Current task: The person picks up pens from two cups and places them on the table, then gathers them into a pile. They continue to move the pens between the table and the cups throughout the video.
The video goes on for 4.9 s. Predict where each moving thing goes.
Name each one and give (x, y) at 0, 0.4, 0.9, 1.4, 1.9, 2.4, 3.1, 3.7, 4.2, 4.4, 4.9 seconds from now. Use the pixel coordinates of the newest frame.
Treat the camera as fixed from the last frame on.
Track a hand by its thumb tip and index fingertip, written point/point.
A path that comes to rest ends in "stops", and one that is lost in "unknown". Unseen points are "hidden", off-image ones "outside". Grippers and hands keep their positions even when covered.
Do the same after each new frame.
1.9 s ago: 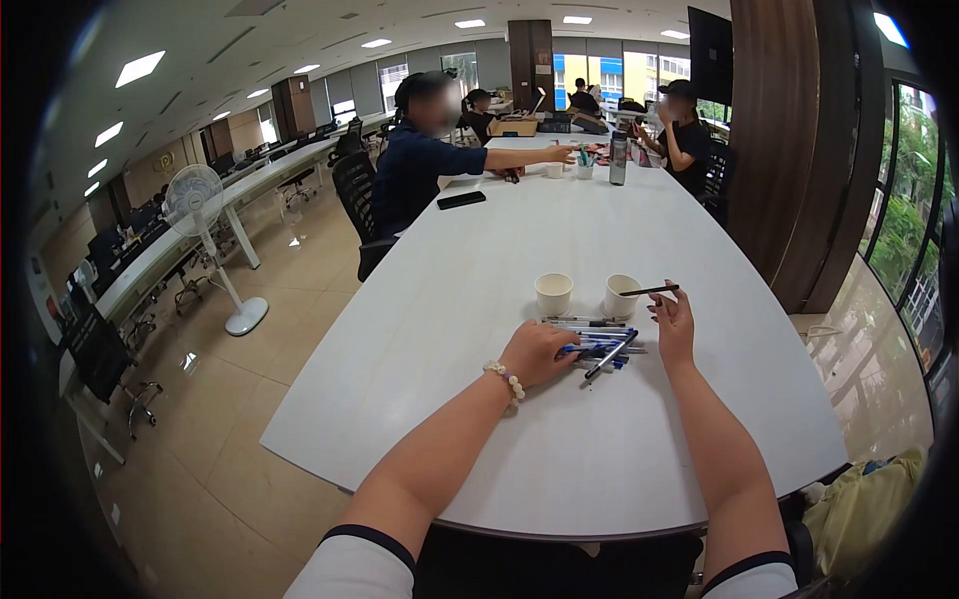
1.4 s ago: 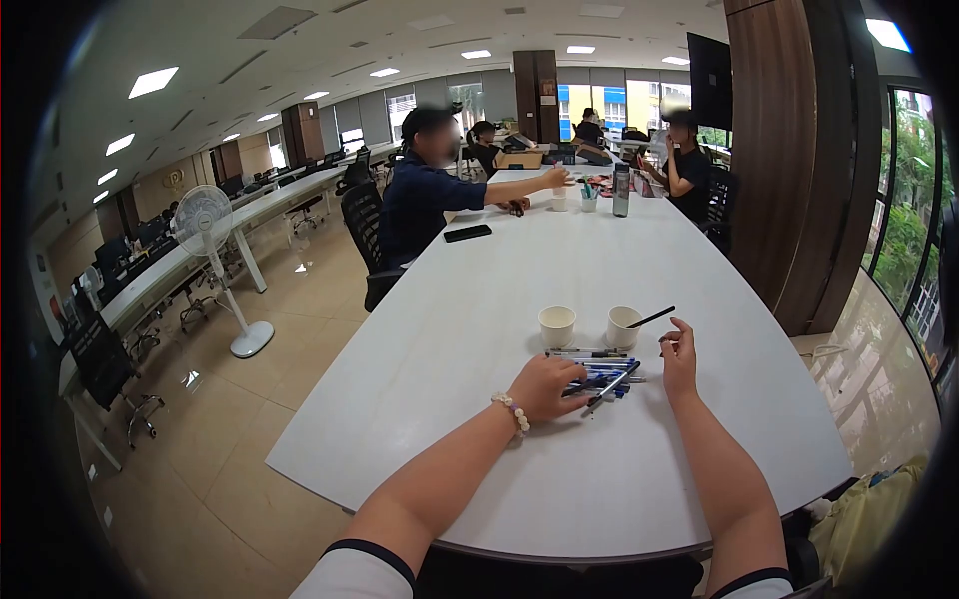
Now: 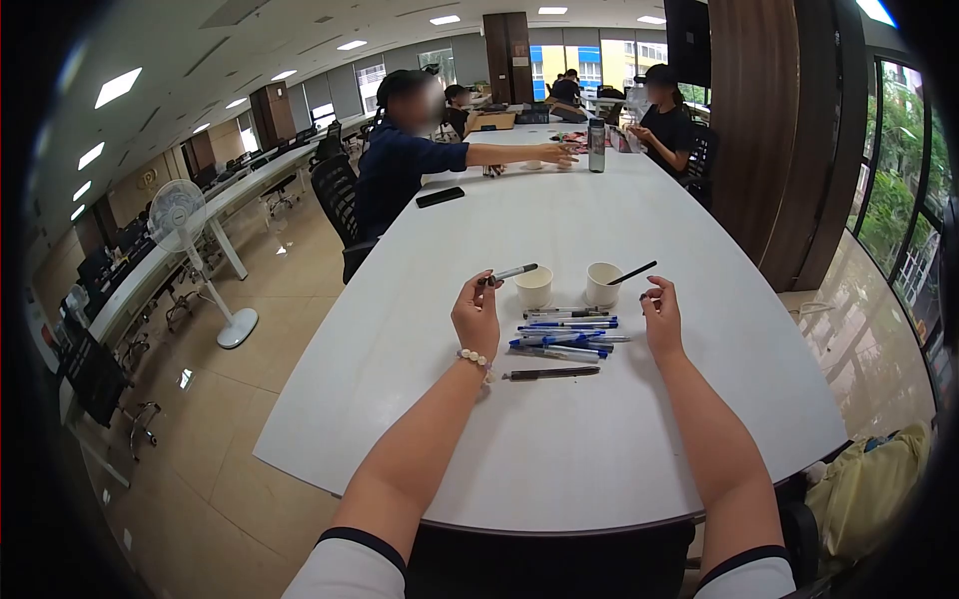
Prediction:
gray pen with black cap: (511, 273) (574, 307) (630, 287) (630, 274) (633, 270) (633, 270) (633, 270) (633, 270) hidden hidden hidden
blue ballpoint pen: hidden hidden hidden (561, 331) (551, 302) (503, 280) (513, 268) stops
clear pen with black cap: (580, 313) (580, 313) (580, 313) (580, 313) (580, 313) (580, 313) (579, 318) (610, 278) (616, 284) (620, 283) (626, 282)
translucent white pen with blue tip: hidden hidden hidden hidden hidden hidden hidden (566, 329) (564, 325) (565, 321) (516, 265)
left hand: (489, 285)/(489, 274) (546, 321)/(552, 305) (552, 341)/(553, 321) (543, 343)/(541, 328) (536, 323)/(532, 312) (496, 289)/(487, 282) (514, 308)/(509, 295) (536, 335)/(533, 318) (536, 334)/(533, 324) (536, 331)/(532, 326) (485, 283)/(482, 281)
right hand: (644, 300)/(648, 281) (599, 330)/(598, 305) (628, 294)/(630, 277) (624, 305)/(627, 280) (631, 302)/(635, 280) (621, 310)/(622, 288) (604, 326)/(601, 318) (632, 296)/(639, 294) (630, 298)/(632, 279) (626, 301)/(631, 275) (616, 316)/(616, 308)

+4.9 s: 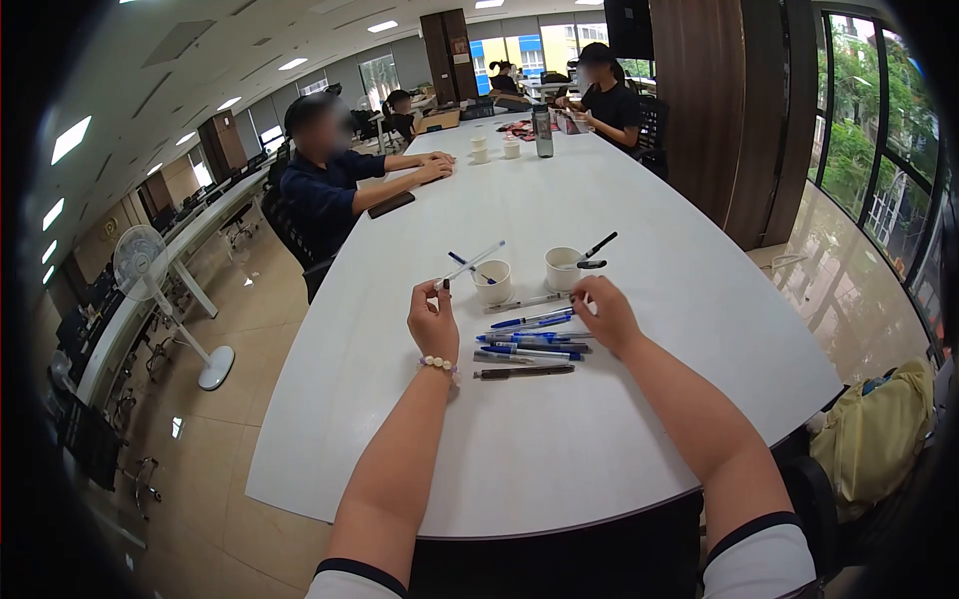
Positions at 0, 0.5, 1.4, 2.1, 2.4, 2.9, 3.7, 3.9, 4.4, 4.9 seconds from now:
translucent white pen with blue tip: (472, 264) (461, 278) (454, 275) stops
clear pen with dark tip: (526, 302) (528, 311) (523, 317) (549, 291) (590, 263) (583, 261) (587, 263) (584, 262) hidden hidden
clear pen with blue cap: (530, 319) (530, 319) (530, 319) (544, 325) (548, 329) (523, 302) (465, 279) (476, 281) (468, 283) (468, 283)
left hand: (443, 286)/(440, 285) (466, 293)/(460, 274) (468, 305)/(434, 270) (513, 331)/(507, 318) (512, 334)/(509, 329) (497, 306)/(491, 301) (443, 287)/(445, 272) (453, 291)/(459, 276) (469, 295)/(451, 285) (505, 342)/(499, 337)
right hand: (581, 300)/(580, 291) (569, 312)/(563, 309) (563, 330)/(553, 327) (576, 299)/(578, 298) (614, 268)/(617, 262) (612, 268)/(607, 249) (608, 271)/(611, 261) (603, 276)/(606, 268) (567, 338)/(565, 324) (574, 323)/(574, 313)

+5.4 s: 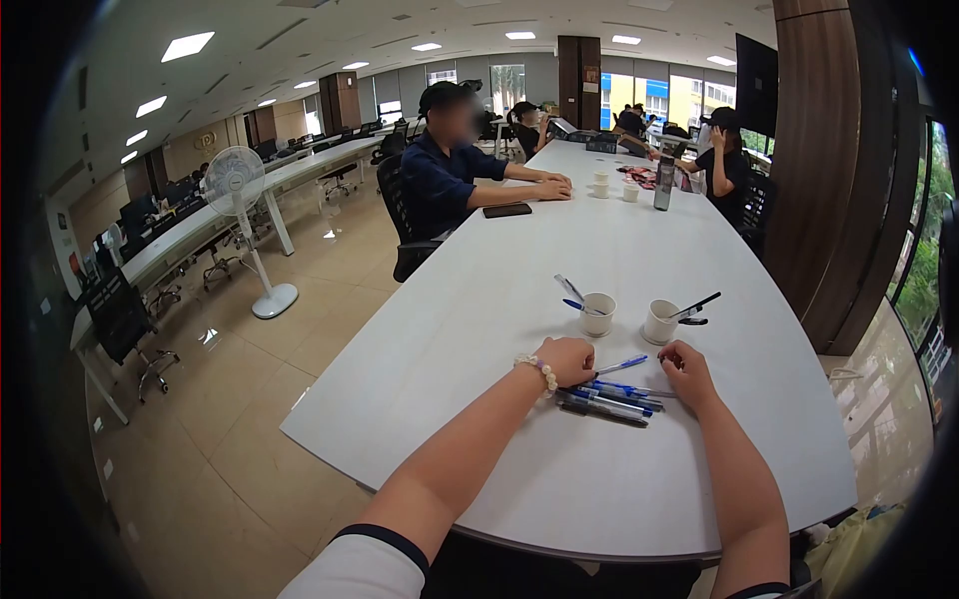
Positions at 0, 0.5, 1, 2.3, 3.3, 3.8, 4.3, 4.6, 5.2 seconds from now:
clear blue ballpoint pen: (619, 365) (586, 307) (582, 306) (576, 293) hidden hidden hidden hidden hidden
clear pen with blue grip: (632, 391) (632, 391) (632, 391) (627, 388) (593, 287) (590, 300) (586, 303) (580, 296) (580, 296)
left hand: (592, 372)/(584, 368) (573, 305)/(571, 298) (559, 301)/(561, 292) (603, 382)/(604, 375) (576, 302)/(576, 293) (567, 301)/(572, 288) (566, 307)/(565, 297) (566, 314)/(566, 291) (591, 346)/(598, 335)
right hand: (664, 364)/(662, 359) (666, 359)/(664, 357) (664, 362)/(663, 359) (657, 381)/(660, 372) (649, 376)/(650, 360) (636, 386)/(634, 365) (640, 378)/(640, 358) (635, 387)/(633, 374) (623, 403)/(625, 391)

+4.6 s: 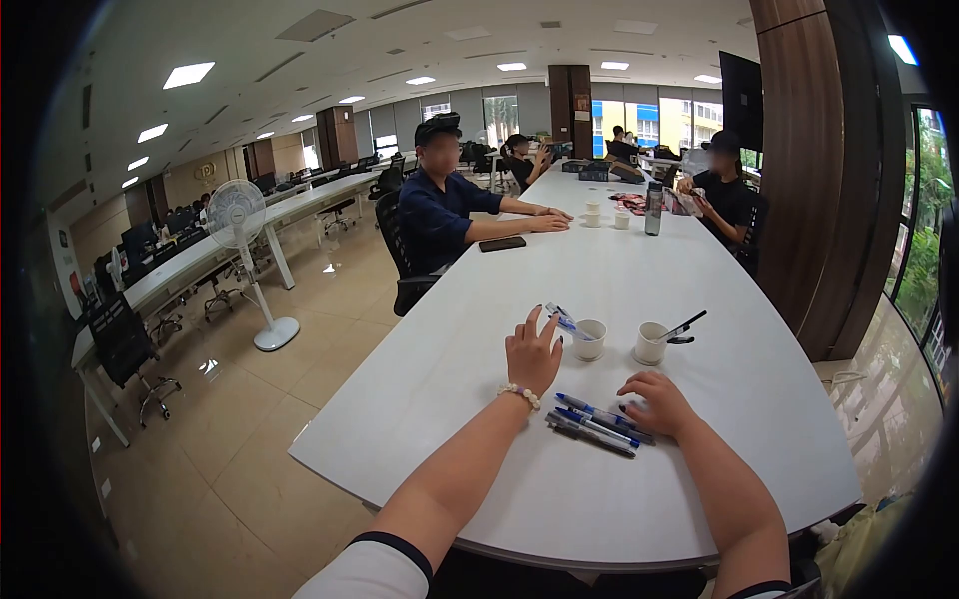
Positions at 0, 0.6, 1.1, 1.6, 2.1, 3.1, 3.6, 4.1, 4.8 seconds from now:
blue retractable pen: (592, 409) (603, 409) (616, 387) (628, 366) (576, 312) (578, 336) stops
black gel pen: hidden hidden (620, 426) (620, 426) (620, 426) (629, 383) (677, 358) (676, 339) (670, 341)
left hand: (557, 342)/(555, 320) (582, 372)/(588, 360) (586, 387)/(583, 384) (589, 368)/(593, 368) (549, 333)/(550, 319) (553, 340)/(553, 331) (570, 347)/(576, 326) (572, 346)/(575, 337) (571, 346)/(574, 338)
right hand: (626, 409)/(624, 396) (615, 424)/(618, 413) (639, 389)/(639, 386) (651, 376)/(652, 368) (631, 411)/(627, 383) (644, 401)/(650, 390) (686, 355)/(693, 350) (689, 353)/(696, 322) (682, 351)/(685, 342)

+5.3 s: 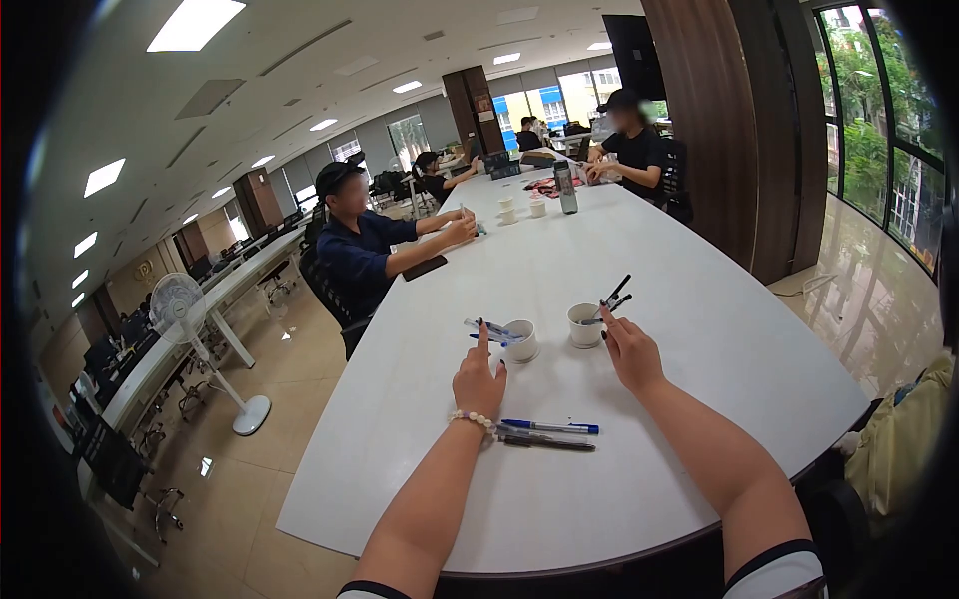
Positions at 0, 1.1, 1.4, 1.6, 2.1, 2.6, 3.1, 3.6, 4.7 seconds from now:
white pen with blue cap: (550, 427) (550, 427) (550, 427) (550, 427) (551, 401) (517, 344) (494, 346) (493, 342) (511, 337)
gray gel pen: (535, 436) (535, 436) (535, 436) (535, 436) (554, 410) (571, 362) (603, 321) (603, 319) (585, 324)
dark brown retractable pen: (548, 443) (548, 443) (548, 443) (548, 443) (548, 443) (548, 443) (548, 443) (548, 443) (533, 414)
left hand: (501, 369)/(480, 325) (497, 364)/(496, 347) (521, 388)/(518, 384) (538, 430)/(541, 415) (535, 409)/(532, 406) (509, 354)/(505, 346) (486, 348)/(482, 331) (487, 345)/(478, 340) (495, 368)/(469, 325)
right hand: (607, 341)/(605, 304) (613, 342)/(616, 313) (593, 380)/(598, 367) (576, 433)/(578, 416) (582, 419)/(585, 408) (604, 358)/(605, 354) (627, 322)/(633, 310) (623, 317)/(634, 306) (595, 409)/(588, 393)

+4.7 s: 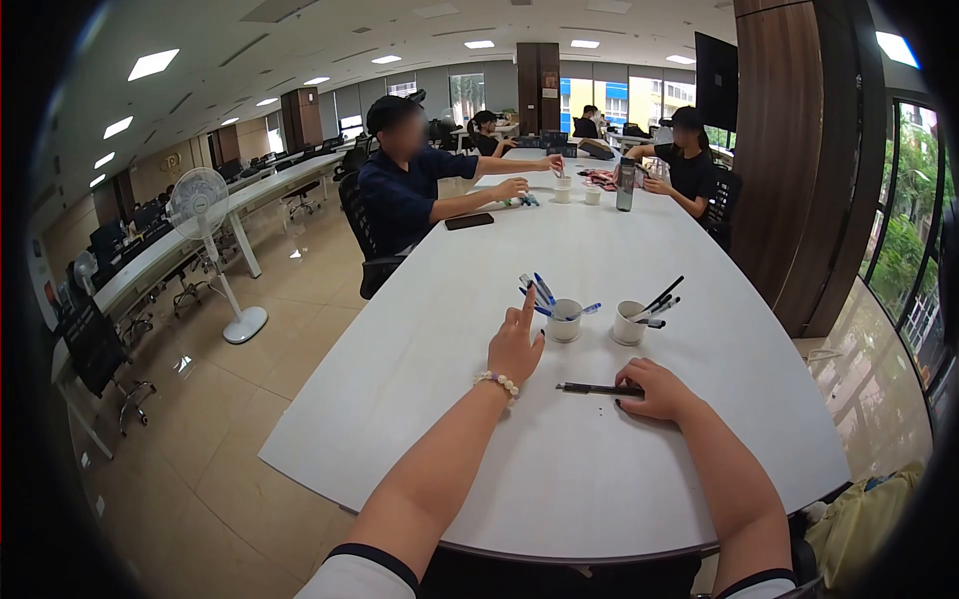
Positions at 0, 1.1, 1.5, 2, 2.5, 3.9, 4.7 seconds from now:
dark brown retractable pen: (601, 389) (659, 325) (655, 326) (648, 325) (648, 321) (658, 317) (658, 317)
left hand: (536, 337)/(526, 288) (533, 340)/(502, 290) stops
right hand: (624, 402)/(621, 385) (682, 331)/(691, 327) (672, 335)/(680, 333) (670, 339)/(669, 327) (661, 345)/(661, 325) (637, 371)/(636, 342) (623, 308)/(635, 299)

